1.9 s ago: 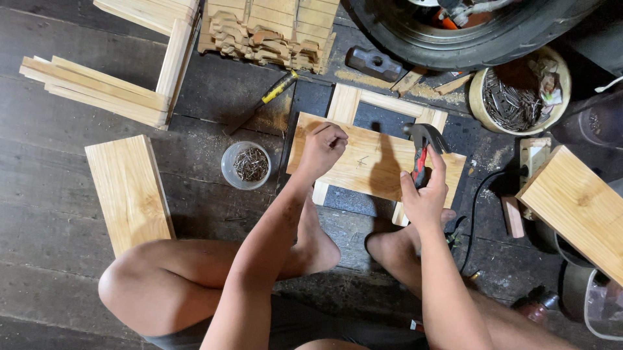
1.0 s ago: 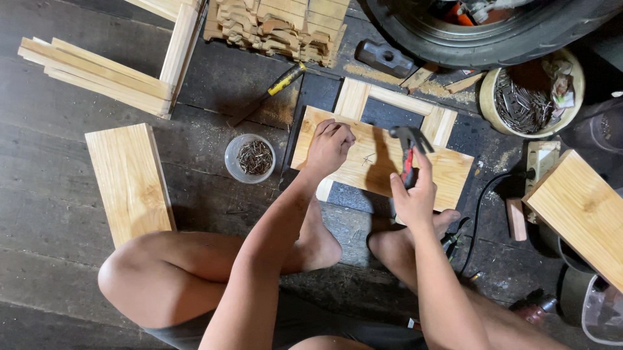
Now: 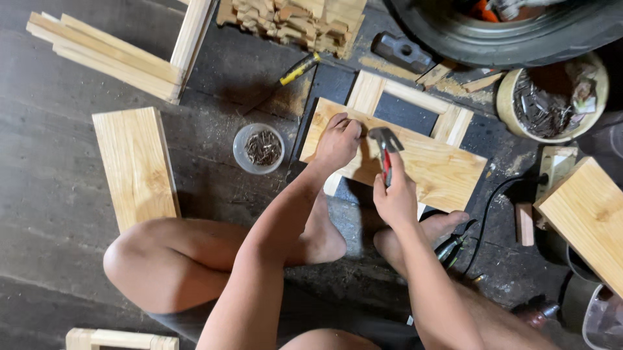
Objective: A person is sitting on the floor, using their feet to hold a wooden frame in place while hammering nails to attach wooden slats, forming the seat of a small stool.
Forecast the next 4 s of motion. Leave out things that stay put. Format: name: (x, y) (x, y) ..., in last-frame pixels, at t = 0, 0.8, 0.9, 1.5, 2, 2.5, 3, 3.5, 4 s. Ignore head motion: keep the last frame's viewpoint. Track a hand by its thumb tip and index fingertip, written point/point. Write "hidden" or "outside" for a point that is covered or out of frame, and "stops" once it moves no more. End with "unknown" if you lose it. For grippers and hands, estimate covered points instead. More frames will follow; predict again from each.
claw hammer with red and black handle: (386, 157) (400, 167) (434, 164) (458, 167) (454, 164) (446, 164) (392, 168) (382, 166) (380, 167)
left hand: (361, 140)/(355, 135) (361, 138)/(357, 134) (363, 144)/(365, 136) (378, 152)/(375, 147) (359, 143)/(358, 137) (362, 144)/(359, 142) stops
right hand: (380, 177)/(388, 146) (385, 189)/(395, 158) (416, 184)/(435, 151) (438, 185)/(470, 153) (435, 183)/(466, 153) (429, 184)/(457, 154) (381, 188)/(393, 157) (376, 188)/(386, 159) (373, 186)/(383, 166)

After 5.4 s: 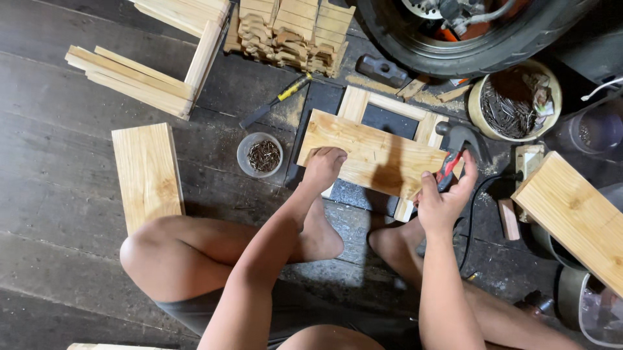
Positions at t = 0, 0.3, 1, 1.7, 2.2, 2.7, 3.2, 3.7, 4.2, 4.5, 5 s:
claw hammer with red and black handle: (453, 158) (444, 159) (417, 164) (366, 176) (372, 179) (462, 199) (488, 211) (479, 205) (475, 203) (464, 196) (435, 178)
left hand: (346, 158)/(346, 157) (345, 160)/(346, 160) (346, 162)/(346, 161) (344, 164)/(343, 161) (344, 166)/(343, 164) (373, 158)/(372, 152) (398, 168)/(403, 163) (415, 157)/(413, 157) (411, 158)/(409, 158) (412, 160)/(410, 159) (409, 163)/(408, 160)
right hand: (430, 173)/(470, 149) (421, 176)/(459, 151) (399, 176)/(428, 146) (363, 194)/(369, 171) (366, 198)/(373, 171) (445, 217)/(476, 194) (463, 220)/(500, 205) (458, 216)/(492, 198) (454, 215)/(485, 197) (445, 210)/(474, 190) (420, 197)/(433, 172)

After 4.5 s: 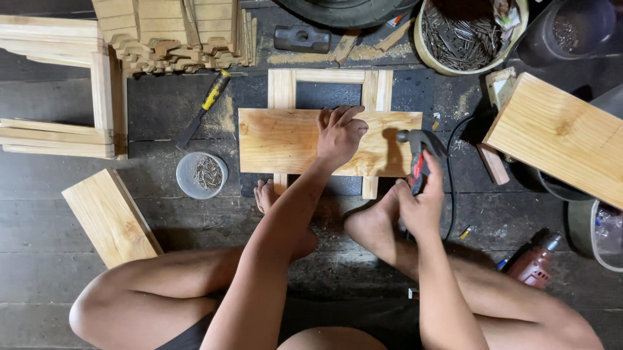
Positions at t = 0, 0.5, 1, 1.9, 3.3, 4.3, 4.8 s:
claw hammer with red and black handle: (420, 161) (385, 149) (399, 149) (381, 151) (416, 173) (420, 170) (436, 171)
left hand: (366, 129)/(364, 128) (364, 133)/(362, 130) (366, 133)/(364, 129) (365, 130)/(365, 129) (219, 171)/(216, 171) (199, 168)/(208, 159) (355, 147)/(359, 143)
right hand: (403, 183)/(428, 152) (374, 173)/(381, 143) (388, 172)/(402, 138) (376, 174)/(380, 143) (406, 196)/(419, 164) (408, 191)/(426, 157) (420, 187)/(446, 154)

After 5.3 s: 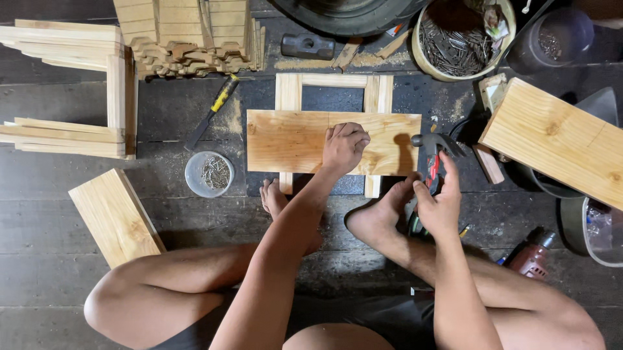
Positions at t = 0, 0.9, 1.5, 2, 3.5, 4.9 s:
claw hammer with red and black handle: (434, 164) (412, 163) (394, 164) (388, 162) (427, 159) (423, 159)
left hand: (366, 142)/(367, 141) (365, 144)/(365, 143) (365, 145)/(364, 143) (364, 146)/(363, 144) (235, 150)/(234, 149) (363, 156)/(365, 149)
right hand: (421, 183)/(444, 152) (401, 184)/(417, 150) (384, 186)/(396, 153) (381, 185)/(387, 155) (416, 177)/(437, 146) (409, 182)/(429, 148)

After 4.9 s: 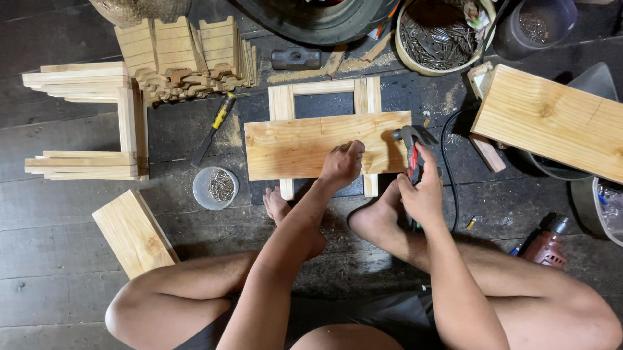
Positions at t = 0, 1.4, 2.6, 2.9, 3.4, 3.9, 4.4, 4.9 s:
claw hammer with red and black handle: (414, 154) (377, 169) (402, 150) (402, 149) (399, 149) (390, 149) (384, 141) (381, 145)
left hand: (359, 158)/(360, 151) (359, 159)/(357, 148) (358, 135)/(353, 118) (359, 135)/(352, 118) (358, 136)/(350, 117) (344, 130)/(345, 114) (344, 120)/(341, 122) (344, 123)/(340, 125)
right hand: (402, 178)/(418, 142) (372, 192)/(373, 162) (394, 168)/(403, 136) (392, 168)/(402, 136) (393, 167)/(401, 135) (386, 168)/(390, 137) (384, 163)/(385, 133) (383, 172)/(377, 140)

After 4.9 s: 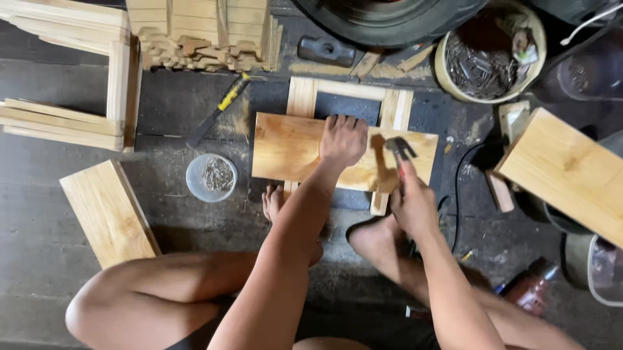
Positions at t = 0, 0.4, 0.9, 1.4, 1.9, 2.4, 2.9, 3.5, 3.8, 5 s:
claw hammer with red and black handle: (401, 163) (400, 161) (392, 161) (396, 145) (392, 160) (408, 165) (414, 173) (400, 174) (407, 173) (410, 178)
left hand: (364, 130)/(359, 130) (366, 127)/(364, 126) (363, 124)/(359, 125) (361, 111)/(357, 93) (379, 74)/(370, 64) (366, 124)/(359, 125) stops
right hand: (397, 191)/(398, 157) (396, 189)/(395, 164) (393, 187)/(391, 158) (392, 173)/(395, 145) (391, 186)/(391, 158) (399, 191)/(406, 160) (400, 201)/(413, 173) (390, 197)/(398, 169) (394, 198)/(402, 172) (398, 201)/(405, 183)

